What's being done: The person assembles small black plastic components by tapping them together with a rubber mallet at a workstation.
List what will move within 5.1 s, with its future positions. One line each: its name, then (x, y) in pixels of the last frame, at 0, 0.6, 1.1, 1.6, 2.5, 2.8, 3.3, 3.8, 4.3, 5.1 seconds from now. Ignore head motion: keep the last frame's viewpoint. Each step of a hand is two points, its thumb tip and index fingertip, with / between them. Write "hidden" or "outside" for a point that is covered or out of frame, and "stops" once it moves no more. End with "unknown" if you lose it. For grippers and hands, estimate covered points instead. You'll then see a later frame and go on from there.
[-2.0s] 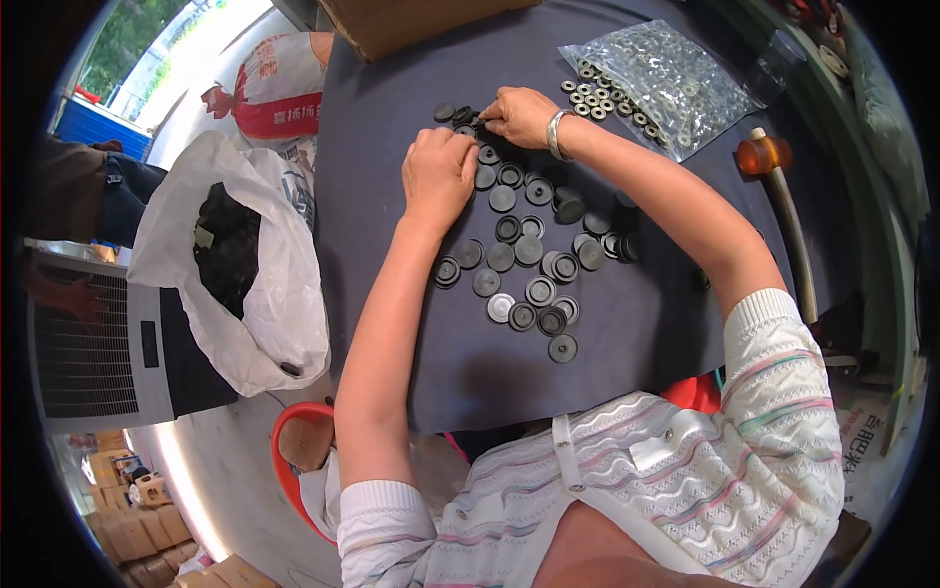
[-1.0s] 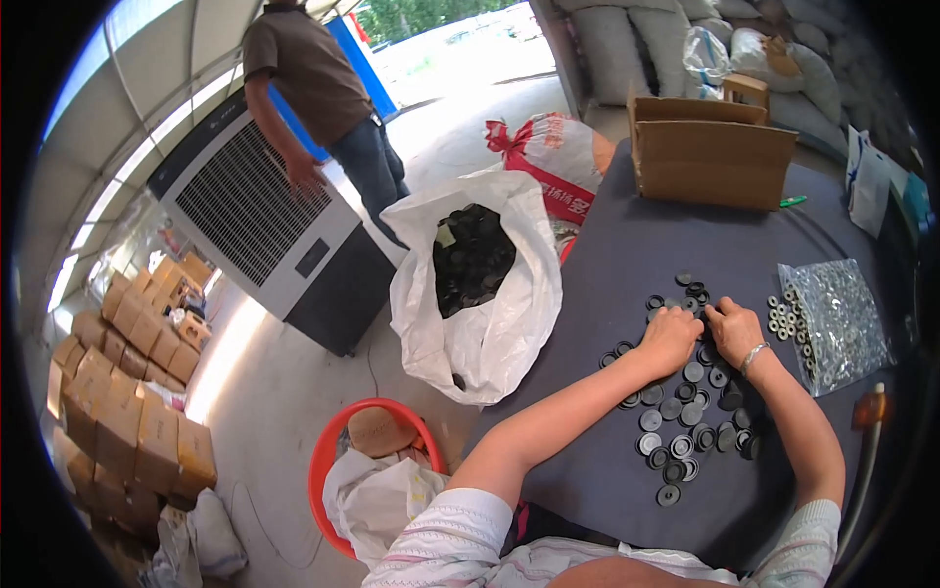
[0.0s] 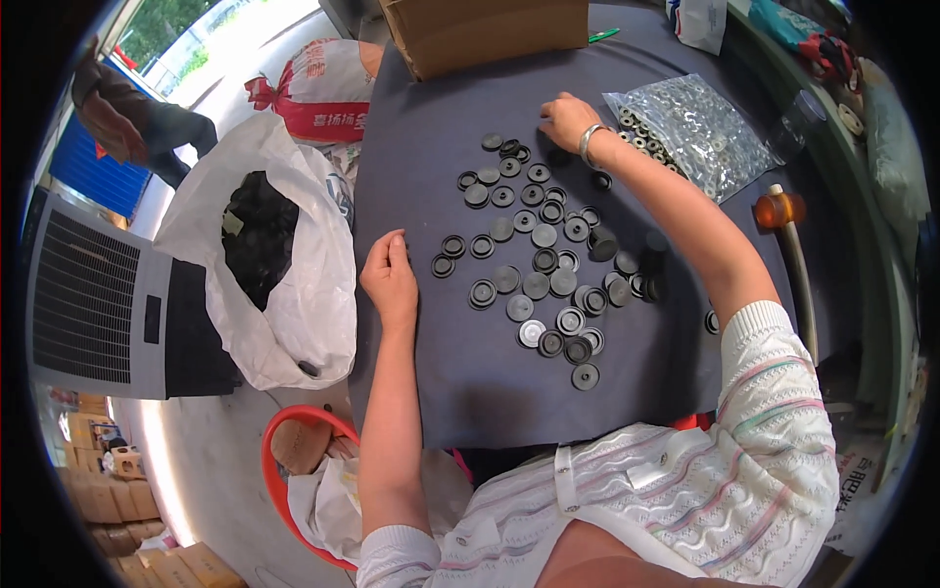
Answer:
black plastic disc: (492, 141) (473, 137) (467, 152) stops
black plastic disc: hidden hidden hidden (510, 162) (495, 168) (445, 155) (428, 185) stops
black plastic disc: hidden hidden hidden hidden hidden hidden hidden (478, 180) (414, 228) (414, 236)
left hand: (395, 235)/(400, 232) (414, 240)/(414, 236) (409, 234)/(411, 230) (405, 235)/(406, 230) (409, 232)/(410, 227) (408, 231)/(408, 225) (407, 232)/(410, 229) (413, 228)/(413, 223) (412, 226)/(412, 215) (416, 232)/(407, 218)
right hand: (544, 125)/(541, 117) (479, 132)/(476, 134) (516, 145)/(508, 130) (516, 132)/(508, 119) (499, 174)/(491, 165) (450, 158)/(447, 153) (475, 199)/(470, 182) (479, 196)/(470, 187) (424, 244)/(412, 226) (465, 215)/(451, 202)

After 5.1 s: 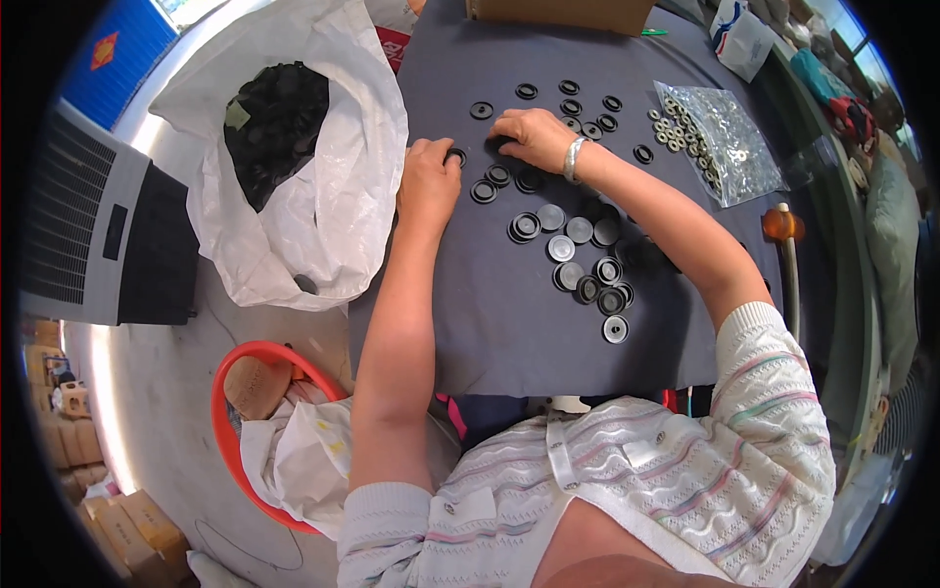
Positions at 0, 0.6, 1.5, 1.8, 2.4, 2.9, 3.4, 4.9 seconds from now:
black plastic disc: hidden hidden hidden hidden (512, 219) (496, 271) stops
black plastic disc: hidden hidden hidden hidden (576, 200) (536, 287) stops
black plastic disc: (483, 191) (483, 191) (478, 201) (482, 205) (490, 214) (475, 208) stops
left hand: (455, 155)/(447, 139) (474, 182)/(472, 172) (482, 210)/(478, 194) (514, 226)/(516, 198) (511, 237)/(515, 209) (491, 277)/(492, 250) (431, 229)/(432, 223) (429, 228)/(432, 223)
right hand: (505, 151)/(494, 135) (502, 155)/(492, 141) (529, 138)/(517, 133) (548, 215)/(537, 190) (577, 220)/(564, 194) (536, 296)/(540, 288) (555, 244)/(554, 239) (560, 223)/(560, 218)

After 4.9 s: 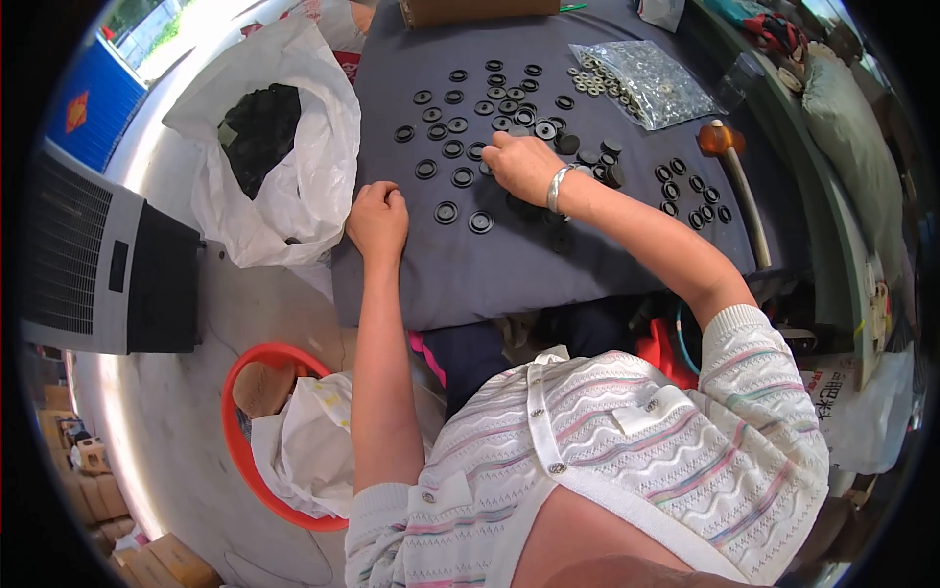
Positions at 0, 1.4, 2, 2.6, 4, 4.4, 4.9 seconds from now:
black plastic disc: hidden hidden hidden hidden (552, 120) (562, 214) (563, 300)
black plastic disc: hidden hidden (483, 88) (531, 57) (525, 65) stops
right hand: (499, 169)/(498, 164) (535, 140)/(535, 127) (485, 90)/(482, 85) (529, 58)/(527, 55) (543, 118)/(541, 114) (562, 221)/(558, 210) (566, 309)/(554, 304)

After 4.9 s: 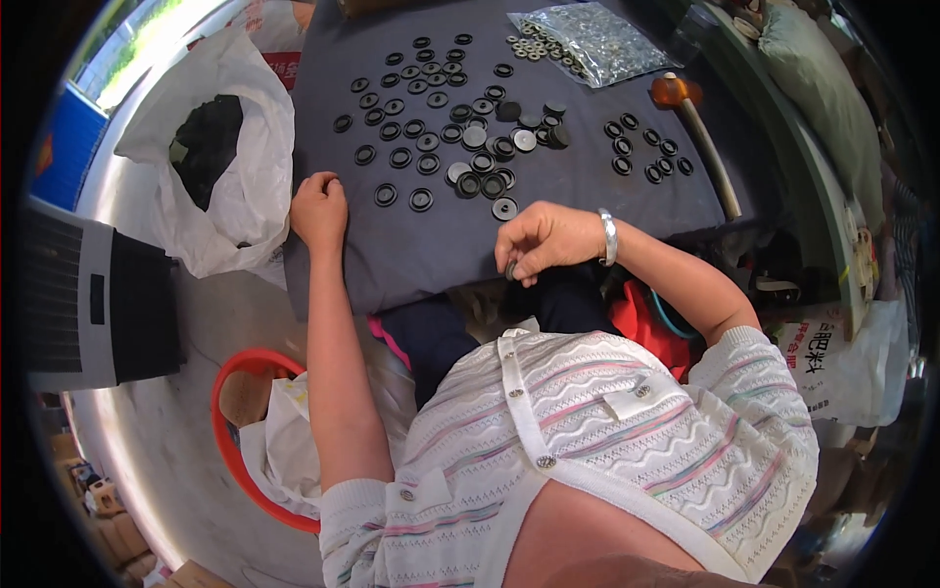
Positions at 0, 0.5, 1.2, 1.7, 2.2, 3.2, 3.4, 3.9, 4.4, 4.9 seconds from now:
black plastic disc: hidden hidden hidden (514, 104) (504, 82) (480, 51) stops
left hand: (330, 180)/(332, 176) (360, 148)/(360, 148) (370, 146)/(371, 146) stops
right hand: (517, 277)/(504, 273) (498, 108)/(491, 98) (453, 87)/(455, 80) (520, 115)/(515, 101) (500, 81)/(496, 74) (494, 83)/(490, 72) (488, 110)/(487, 100) (535, 98)/(532, 88) (507, 96)/(511, 95) (547, 89)/(545, 80)

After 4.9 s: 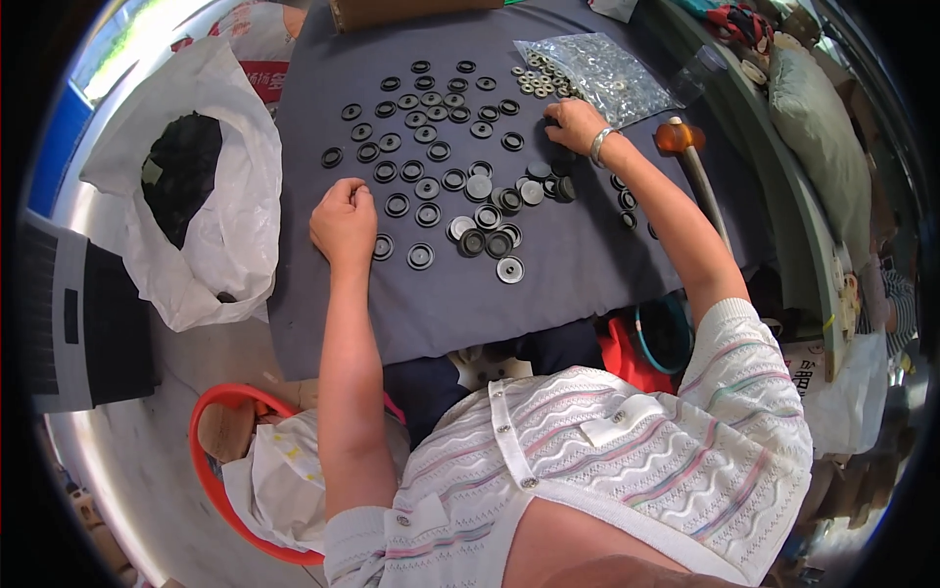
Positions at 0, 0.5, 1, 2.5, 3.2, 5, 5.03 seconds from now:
left hand: (360, 189)/(360, 186) (358, 189)/(358, 186) (361, 188)/(362, 184) (333, 187)/(333, 180) (356, 189)/(349, 176) (352, 199)/(346, 195) (351, 199)/(345, 194)
right hand: (549, 129)/(547, 117) (489, 141)/(482, 131) (482, 199)/(473, 180) (437, 140)/(423, 136) (474, 247)/(455, 224) (508, 123)/(505, 116) (511, 123)/(508, 116)

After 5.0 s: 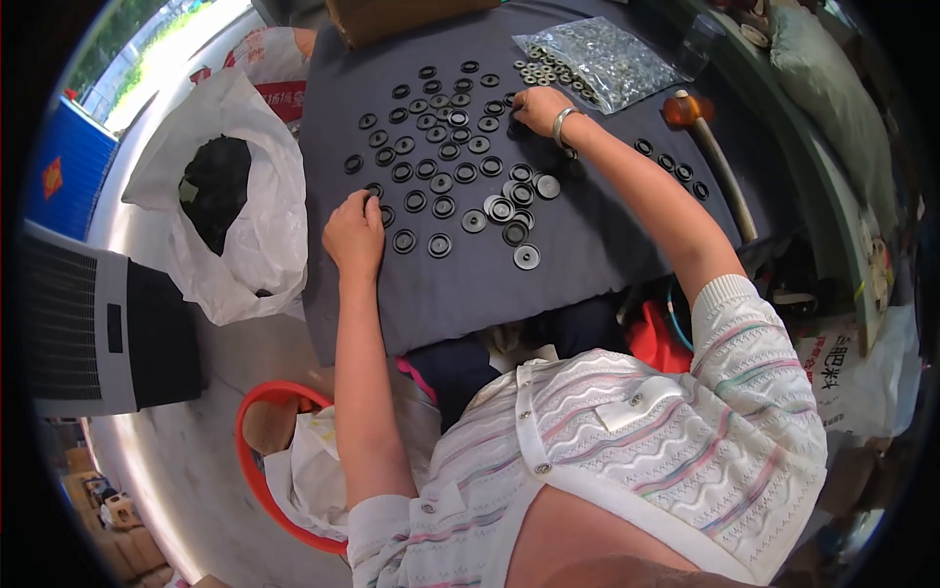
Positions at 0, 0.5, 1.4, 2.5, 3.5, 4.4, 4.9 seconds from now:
left hand: (374, 198)/(368, 195) (367, 196)/(363, 190) (481, 253)/(491, 238) (493, 213)/(490, 200) (392, 278)/(386, 267) stops
right hand: (519, 114)/(517, 108) (522, 157)/(515, 142) (519, 198)/(510, 190) (546, 200)/(539, 188) (535, 180)/(530, 171) (541, 138)/(535, 130) (583, 138)/(577, 127)

